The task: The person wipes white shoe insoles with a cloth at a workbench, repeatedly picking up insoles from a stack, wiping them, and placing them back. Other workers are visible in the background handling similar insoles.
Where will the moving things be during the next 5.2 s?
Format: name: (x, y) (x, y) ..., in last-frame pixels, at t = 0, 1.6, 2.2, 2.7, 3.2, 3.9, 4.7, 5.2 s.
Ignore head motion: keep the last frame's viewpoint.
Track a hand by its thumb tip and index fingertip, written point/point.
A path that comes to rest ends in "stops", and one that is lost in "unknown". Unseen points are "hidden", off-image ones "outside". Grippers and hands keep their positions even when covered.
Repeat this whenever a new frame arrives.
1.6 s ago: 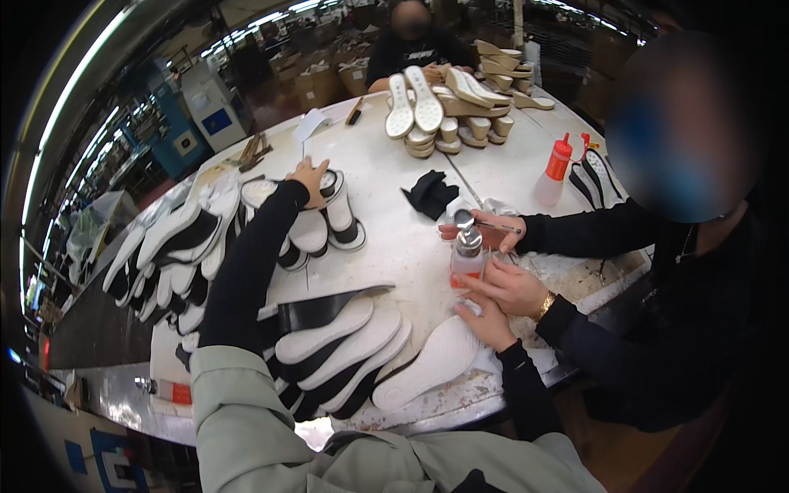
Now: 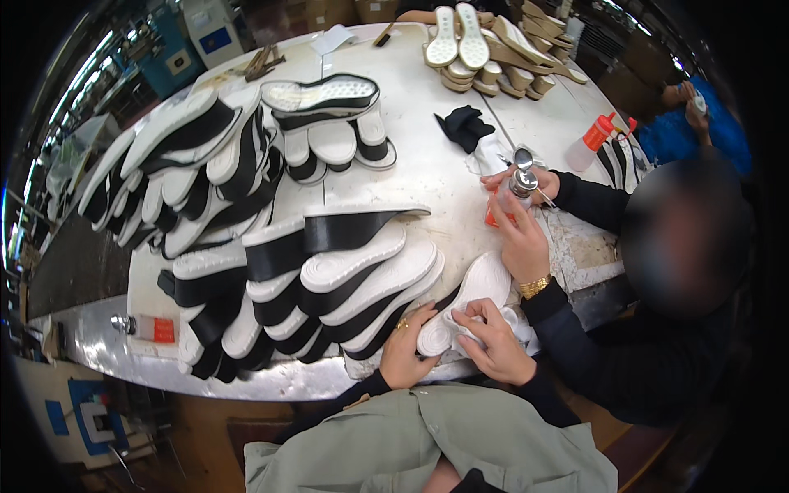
black wedge sole with white bottom: (469, 299) (453, 305) stops
white wiping cloth: (508, 328) (469, 298) (471, 293) stops
right hand: (463, 339)/(455, 315) (455, 296)/(460, 288) (457, 294)/(460, 286) stops

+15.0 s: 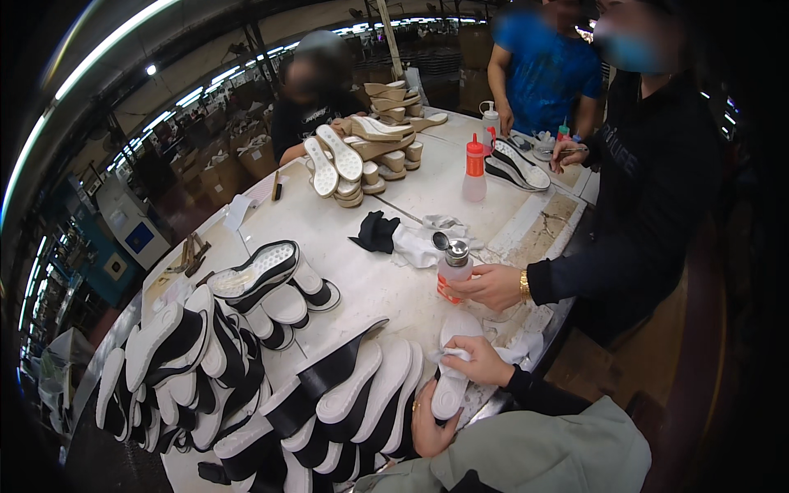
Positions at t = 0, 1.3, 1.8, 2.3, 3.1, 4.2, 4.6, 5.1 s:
black wedge sole with white bottom: (454, 372) (452, 361) (453, 359) (455, 352) (460, 349) (454, 373) stops
white wiping cloth: (455, 355) (441, 255) (455, 248) (465, 415) (446, 411) (473, 327) (458, 313) (454, 332)
right hand: (444, 361)/(447, 354) (444, 255)/(443, 249) (453, 252)/(451, 246) (467, 408)/(452, 415) (454, 409)/(440, 408) (464, 339)/(461, 331) (453, 318)/(454, 312) (451, 337)/(454, 332)

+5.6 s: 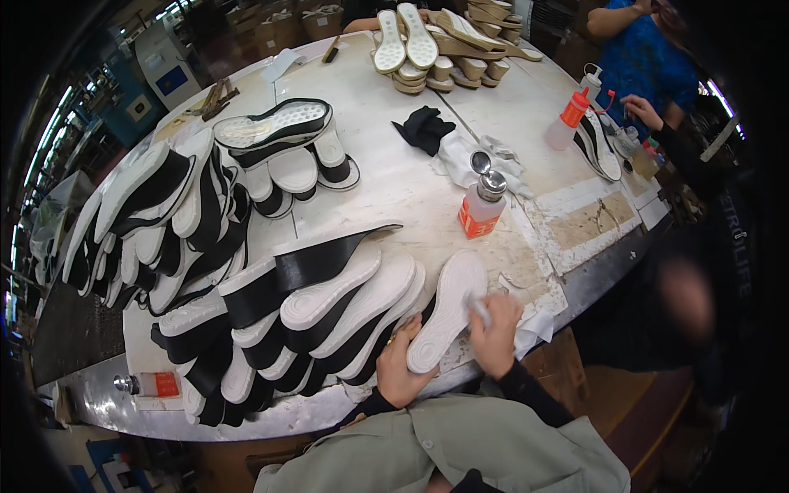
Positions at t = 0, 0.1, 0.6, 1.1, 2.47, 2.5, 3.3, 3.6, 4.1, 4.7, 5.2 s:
black wedge sole with white bottom: (446, 313) (449, 312) (447, 311) (445, 309) (446, 335) (446, 336) (305, 182) (302, 185) (162, 265) (107, 375) (251, 208)
white wiping cloth: (481, 311) (494, 272) (471, 316) (481, 304) (495, 263) (494, 261) (491, 260) (492, 260) (492, 258) (492, 254) (489, 260)
left hand: (435, 362)/(420, 324) (436, 360)/(421, 321) (437, 359)/(420, 320) (437, 356)/(419, 316) (435, 376)/(417, 341) (436, 377)/(417, 343) (305, 185)/(270, 165) (302, 190)/(268, 169) (145, 280)/(118, 245) (102, 405)/(76, 372) (251, 216)/(219, 199)
right hand: (474, 308)/(480, 306) (485, 275)/(490, 273) (466, 312)/(472, 311) (474, 299)/(481, 295) (486, 256)/(488, 257) stops

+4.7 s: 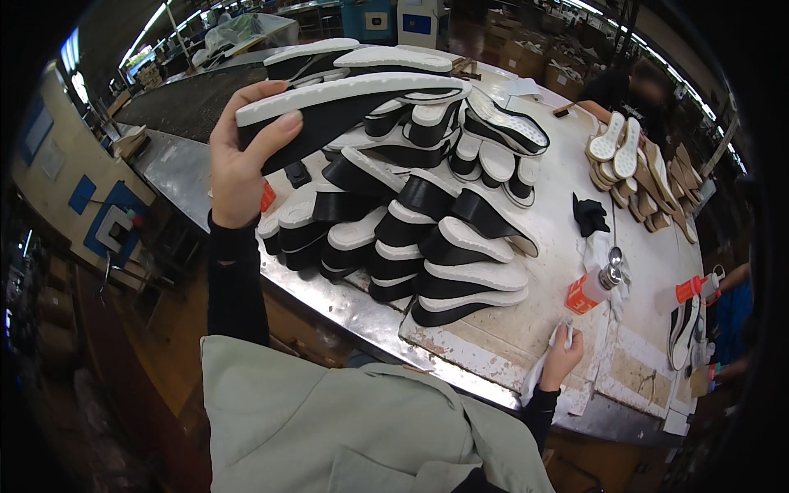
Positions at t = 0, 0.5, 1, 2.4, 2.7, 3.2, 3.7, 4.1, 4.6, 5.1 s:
black wedge sole with white bottom: (339, 108) (489, 148) (502, 195) (504, 202) (505, 199) (505, 199) (505, 199) (511, 197) (251, 135) (277, 195)
left hand: (296, 117)/(288, 87) (484, 152)/(468, 126) (500, 192)/(487, 165) (498, 227)/(487, 170) (490, 239)/(482, 177) (491, 282)/(493, 234) (513, 368)/(526, 349) (510, 215)/(517, 176) (246, 176)/(220, 151) (264, 204)/(251, 189)

